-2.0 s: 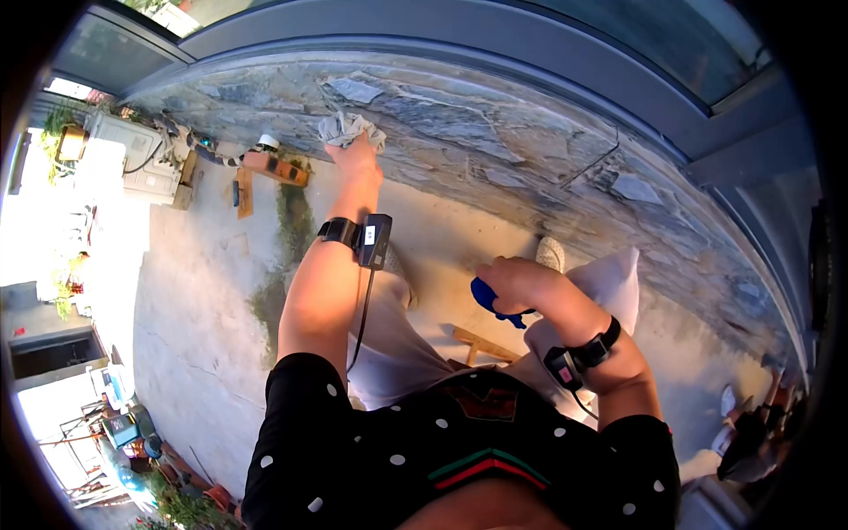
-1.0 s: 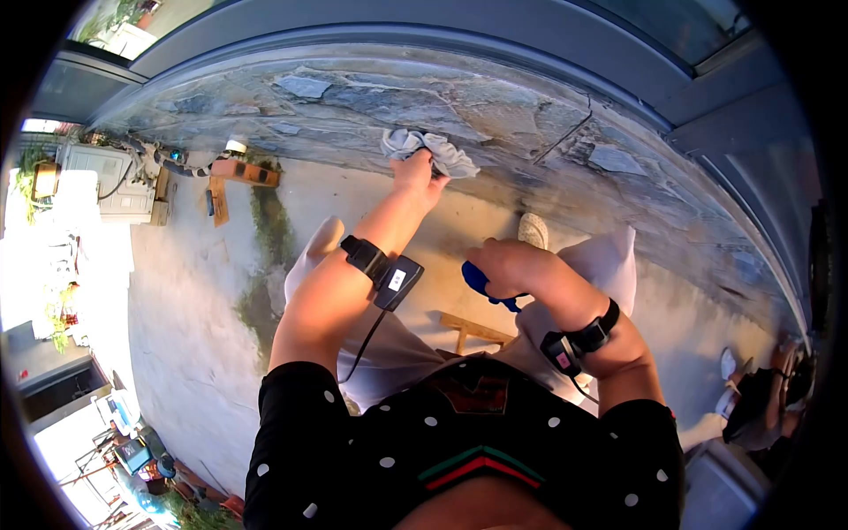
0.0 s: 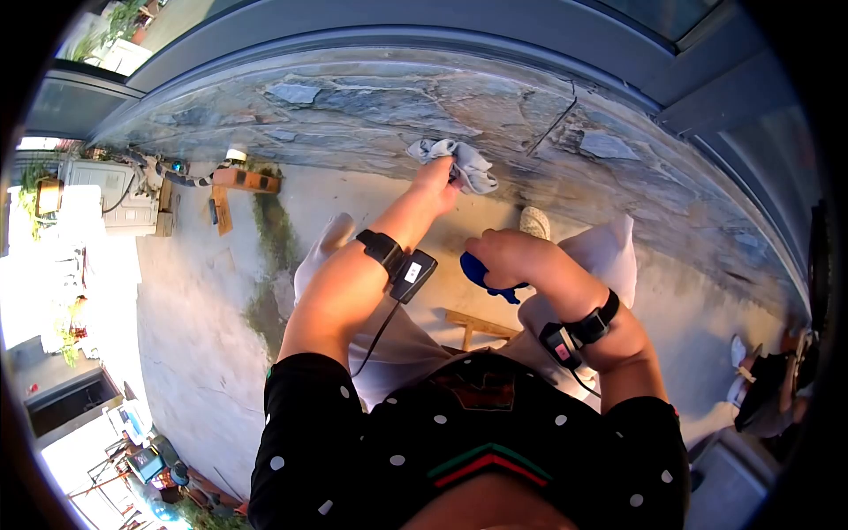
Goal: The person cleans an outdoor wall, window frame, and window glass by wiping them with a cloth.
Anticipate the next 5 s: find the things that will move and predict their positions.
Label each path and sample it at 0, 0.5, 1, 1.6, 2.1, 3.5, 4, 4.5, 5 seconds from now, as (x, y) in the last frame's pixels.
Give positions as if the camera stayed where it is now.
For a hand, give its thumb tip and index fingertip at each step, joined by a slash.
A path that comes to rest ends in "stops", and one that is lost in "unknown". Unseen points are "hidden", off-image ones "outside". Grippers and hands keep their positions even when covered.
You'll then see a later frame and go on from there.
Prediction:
light grey cloth: (456, 162) (394, 148) (410, 146) (520, 182) (435, 157) (270, 190) (273, 177) (270, 143) (282, 135)
blue cloth: (481, 274) (492, 273) (495, 275) (492, 284) (502, 277) (478, 287) (472, 265) (485, 267) (465, 263)
left hand: (453, 152)/(454, 148) (395, 145)/(394, 141) (403, 137)/(402, 131) (522, 171)/(529, 169) (427, 144)/(434, 142) (257, 184)/(263, 175) (272, 174)/(271, 173) (280, 141)/(265, 144) (287, 138)/(278, 130)
right hand: (495, 278)/(482, 258) (506, 278)/(493, 258) (509, 283)/(495, 262) (506, 288)/(494, 270) (513, 282)/(502, 263) (491, 290)/(477, 270) (485, 265)/(473, 246) (496, 273)/(483, 243) (474, 266)/(461, 241)

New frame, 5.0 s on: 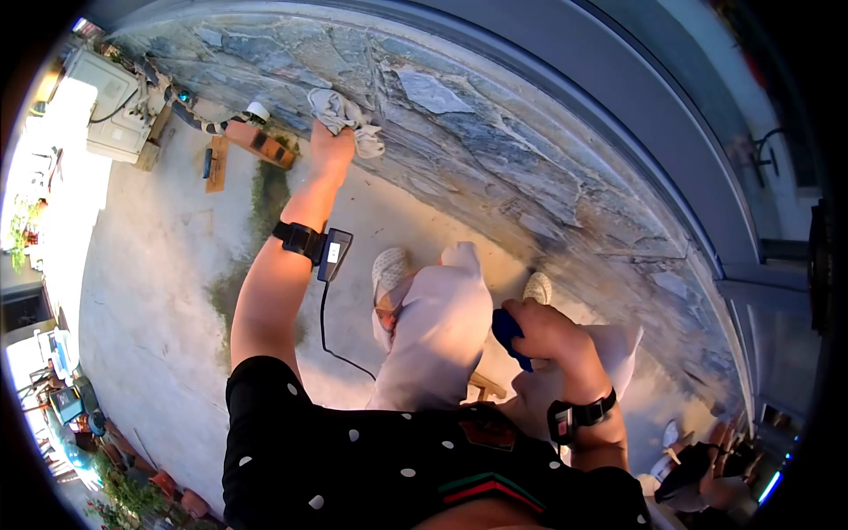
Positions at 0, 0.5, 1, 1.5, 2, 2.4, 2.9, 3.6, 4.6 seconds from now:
light grey cloth: (344, 118) (403, 170) (346, 143) (460, 217) (393, 167) (382, 164) (438, 207) (425, 204) (468, 221)
left hand: (350, 124)/(341, 109) (408, 182)/(408, 177) (357, 147)/(356, 142) (455, 214)/(461, 207) (398, 167)/(400, 164) (390, 172)/(390, 164) (439, 206)/(442, 204) (423, 210)/(427, 206) (466, 214)/(473, 212)

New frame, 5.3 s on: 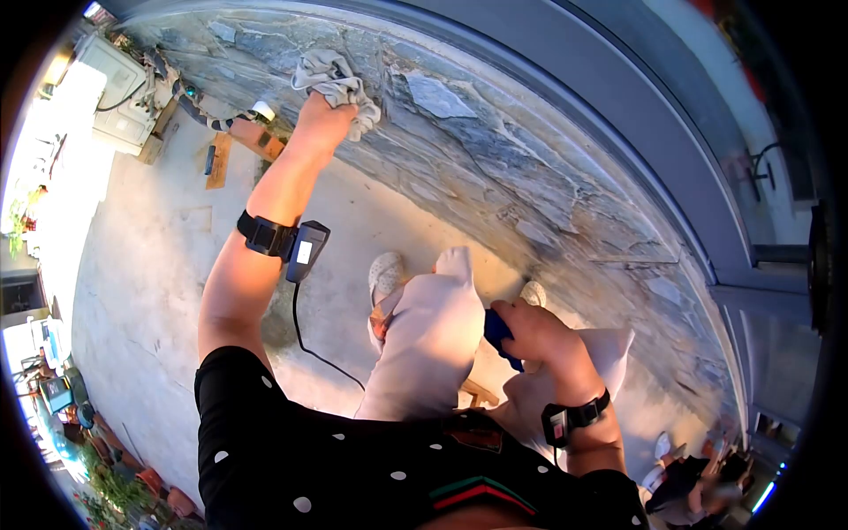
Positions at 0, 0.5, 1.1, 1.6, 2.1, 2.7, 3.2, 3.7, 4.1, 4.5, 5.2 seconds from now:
light grey cloth: (337, 85) (305, 37) (355, 57) (426, 106) (350, 301) (459, 447) (476, 377) (667, 247) (478, 86) (329, 36) outside
blue cloth: (500, 335) (494, 331) (488, 335) (489, 335) (517, 326) (510, 417) (500, 416) (449, 348) (424, 345) (436, 321) (390, 282)
left hand: (357, 108)/(353, 97) (303, 64)/(297, 41) (336, 83)/(325, 37) (389, 124)/(400, 74) (337, 298)/(373, 237) (470, 453)/(484, 422) (459, 368)/(491, 352) (460, 340)/(479, 311) (423, 354)/(443, 319) (426, 338)/(438, 306) (424, 298)/(430, 281)
right hand: (508, 340)/(498, 311) (502, 336)/(493, 309) (494, 338)/(483, 307) (499, 339)/(489, 308) (518, 332)/(516, 292) (509, 434)/(505, 367) (481, 409)/(493, 375) (670, 272)/(694, 256) (507, 130)/(492, 78) (319, 57)/(290, 45) (202, 50)/(193, 45)

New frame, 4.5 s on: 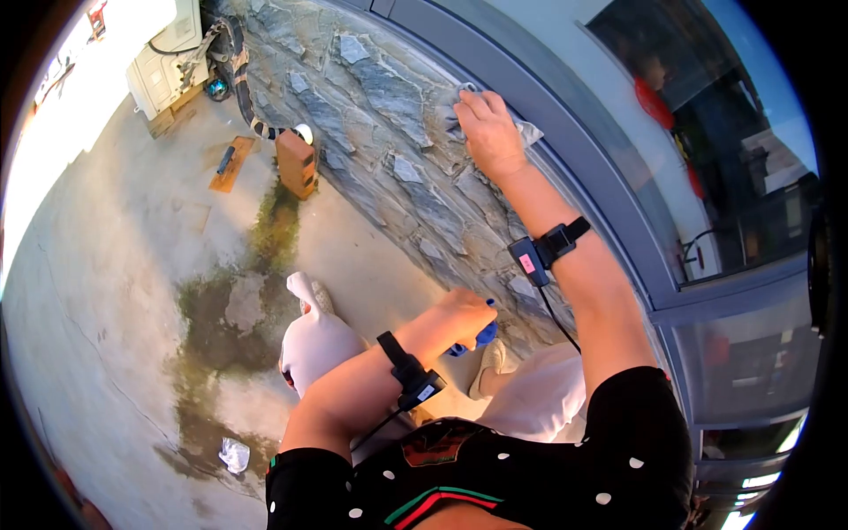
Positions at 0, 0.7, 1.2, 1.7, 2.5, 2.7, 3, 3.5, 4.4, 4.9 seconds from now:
light grey cloth: (488, 119) (376, 19) (446, 213) (349, 92) (392, 201) (345, 154) (371, 190) (451, 252) (427, 213) (409, 186)
blue cloth: (477, 333) (431, 305) (416, 320) (436, 318) (425, 330) (417, 325) stops
left hand: (467, 346)/(478, 321) (463, 317)/(468, 305) (456, 318)/(459, 320) (479, 312)/(473, 316) (468, 336)/(471, 329) (459, 330)/(460, 326) (452, 325)/(453, 323) (457, 338)/(458, 329) (457, 334)/(455, 326) (457, 342)/(457, 332)
right hand: (470, 127)/(461, 109) (332, 53)/(321, 42) (437, 233)/(434, 228) (335, 119)/(325, 110) (400, 211)/(393, 202) (350, 166)/(342, 154) (368, 212)/(362, 204) (441, 270)/(436, 264) (473, 296)/(471, 293) (416, 190)/(413, 190)

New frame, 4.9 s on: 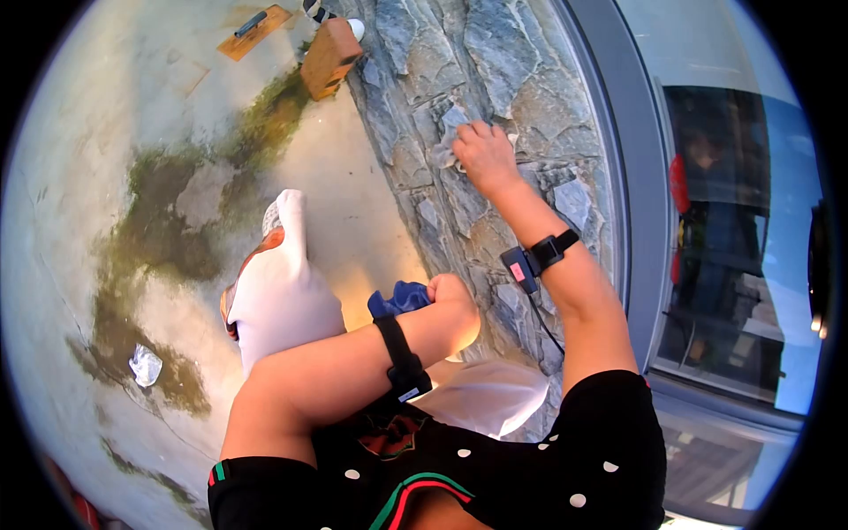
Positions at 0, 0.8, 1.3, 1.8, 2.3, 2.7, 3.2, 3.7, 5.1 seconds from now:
light grey cloth: (460, 146) (517, 303) (496, 29) (558, 197) (562, 285) (627, 86) (644, 270) (623, 369) (635, 366)
blue cloth: (400, 299) (395, 295) (396, 285) (401, 272) (399, 276) (410, 268) (441, 301) (416, 306) (400, 291)
left hand: (441, 336)/(442, 324) (436, 331)/(439, 320) (442, 314)/(445, 306) (438, 306)/(442, 296) (434, 313)/(442, 297) (436, 314)/(448, 294) (432, 312)/(442, 279) (416, 317)/(426, 288) (408, 306)/(423, 271)
right hand: (466, 155)/(462, 152) (511, 308)/(511, 303) (521, 41)/(504, 29) (570, 216)/(565, 196) (568, 302)/(567, 287) (636, 119)/(631, 95) (644, 289)/(649, 276) (617, 389)/(630, 376) (624, 379)/(643, 369)

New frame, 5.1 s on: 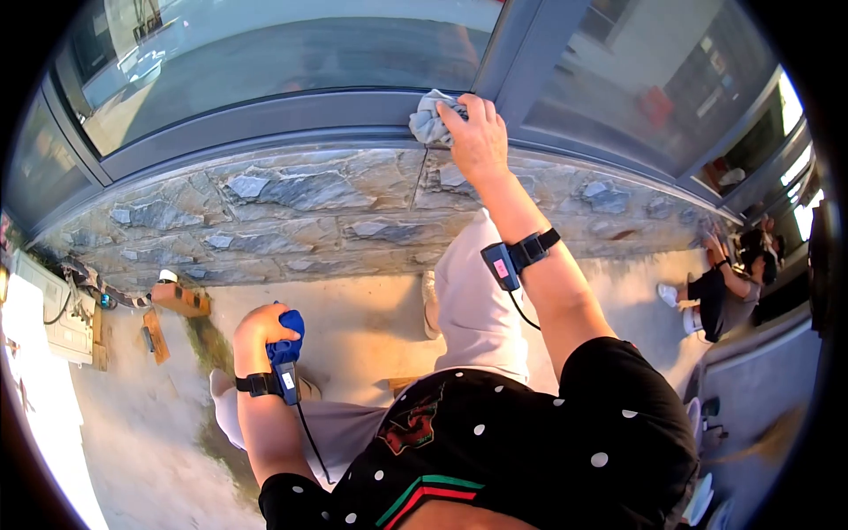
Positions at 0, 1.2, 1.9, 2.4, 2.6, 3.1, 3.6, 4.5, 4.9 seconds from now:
light grey cloth: (436, 118) (518, 62) (486, 113) outside hidden (497, 75) outside outside (431, 77)
blue cloth: (286, 338) (291, 338) (259, 349) (258, 352) (260, 348) (260, 353) (260, 354) (263, 350) (264, 347)
left hand: (295, 339)/(287, 312) (305, 335)/(293, 314) (261, 343)/(239, 329) (263, 347)/(243, 335) (262, 345)/(242, 333) (264, 352)/(241, 336) (263, 349)/(241, 334) (266, 346)/(242, 329) (268, 343)/(245, 326)
right hand: (459, 132)/(440, 107) (543, 85)/(534, 56) (515, 116)/(500, 94) outside unknown

